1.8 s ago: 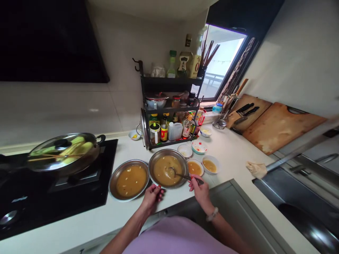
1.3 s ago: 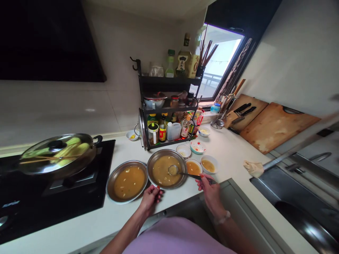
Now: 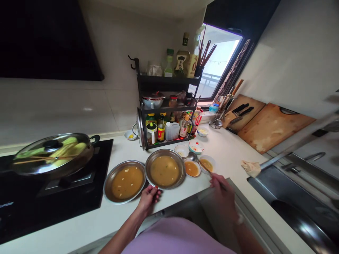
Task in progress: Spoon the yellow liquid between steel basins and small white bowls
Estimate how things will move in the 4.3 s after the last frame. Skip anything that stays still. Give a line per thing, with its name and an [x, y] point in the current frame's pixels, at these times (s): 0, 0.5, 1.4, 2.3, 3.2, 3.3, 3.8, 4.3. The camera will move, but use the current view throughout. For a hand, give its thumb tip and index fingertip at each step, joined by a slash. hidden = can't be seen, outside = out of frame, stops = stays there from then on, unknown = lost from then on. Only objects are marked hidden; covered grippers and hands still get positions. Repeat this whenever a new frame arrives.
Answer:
long-handled steel ladle: [206, 170] [181, 177] [198, 175] [217, 168] [186, 177] [188, 176] [201, 173] [225, 171]
right hand: [213, 179]/[211, 174] [191, 177]/[189, 177] [211, 175]/[210, 175] [225, 180]/[221, 176] [198, 176]/[196, 176] [200, 176]/[198, 176] [216, 174]/[213, 174] [233, 175]/[233, 174]

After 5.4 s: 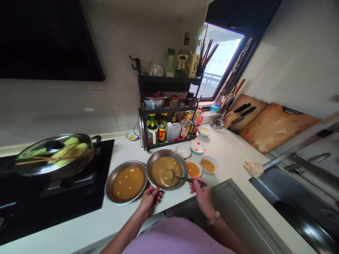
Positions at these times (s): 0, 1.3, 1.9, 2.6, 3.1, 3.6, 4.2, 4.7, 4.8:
long-handled steel ladle: [183, 179] [228, 172] [194, 175] [187, 180] [206, 176] [228, 169] [192, 176] [186, 180] [187, 180]
right hand: [194, 178]/[192, 178] [236, 177]/[235, 174] [205, 182]/[201, 179] [200, 180]/[199, 180] [220, 177]/[218, 177] [237, 176]/[235, 173] [201, 184]/[197, 181] [197, 179]/[195, 180] [199, 179]/[197, 180]

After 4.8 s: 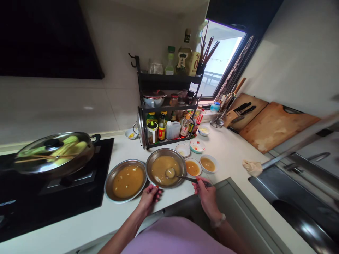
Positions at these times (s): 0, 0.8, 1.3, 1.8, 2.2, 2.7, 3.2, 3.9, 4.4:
long-handled steel ladle: [186, 179] [227, 172] [224, 165] [185, 172] [189, 171] [201, 159] [202, 154] [186, 165] [191, 160]
right hand: [199, 178]/[197, 179] [238, 174]/[238, 174] [229, 179]/[227, 175] [191, 179]/[188, 178] [199, 171]/[198, 170] [211, 158]/[210, 158] [207, 157]/[205, 154] [192, 161]/[188, 162] [196, 157]/[192, 157]

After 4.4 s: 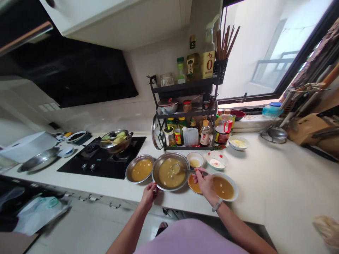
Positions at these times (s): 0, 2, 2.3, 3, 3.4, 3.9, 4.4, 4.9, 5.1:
long-handled steel ladle: [190, 171] [185, 171] [199, 165] [191, 166] [180, 175] [186, 172] [205, 162] [199, 161] [184, 168]
right hand: [195, 169]/[194, 169] [195, 169]/[195, 170] [209, 163]/[208, 165] [197, 175]/[193, 171] [187, 172]/[186, 173] [194, 170]/[194, 171] [214, 161]/[216, 162] [207, 172]/[204, 168] [191, 172]/[188, 170]

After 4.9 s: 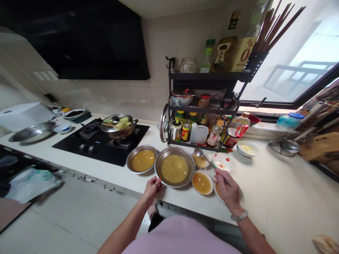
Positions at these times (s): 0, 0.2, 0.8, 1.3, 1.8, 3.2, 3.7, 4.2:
long-handled steel ladle: [210, 163] [192, 167] [190, 169] [213, 164] [216, 163] [205, 170] [220, 165] [206, 166]
right hand: [218, 176]/[214, 171] [200, 173]/[196, 169] [199, 168]/[198, 168] [225, 166]/[224, 166] [222, 178]/[219, 172] [218, 170]/[216, 171] [230, 170]/[229, 167] [214, 175]/[213, 170]

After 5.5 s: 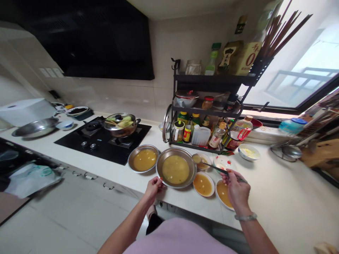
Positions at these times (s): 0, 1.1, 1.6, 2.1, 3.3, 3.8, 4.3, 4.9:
long-handled steel ladle: [216, 168] [209, 168] [187, 176] [192, 174] [205, 168] [190, 176] [200, 171] [220, 168]
right hand: [227, 170]/[227, 170] [218, 177]/[215, 172] [194, 178]/[192, 176] [202, 175]/[200, 174] [213, 178]/[209, 173] [199, 174]/[197, 174] [212, 173]/[211, 172] [229, 171]/[227, 170]

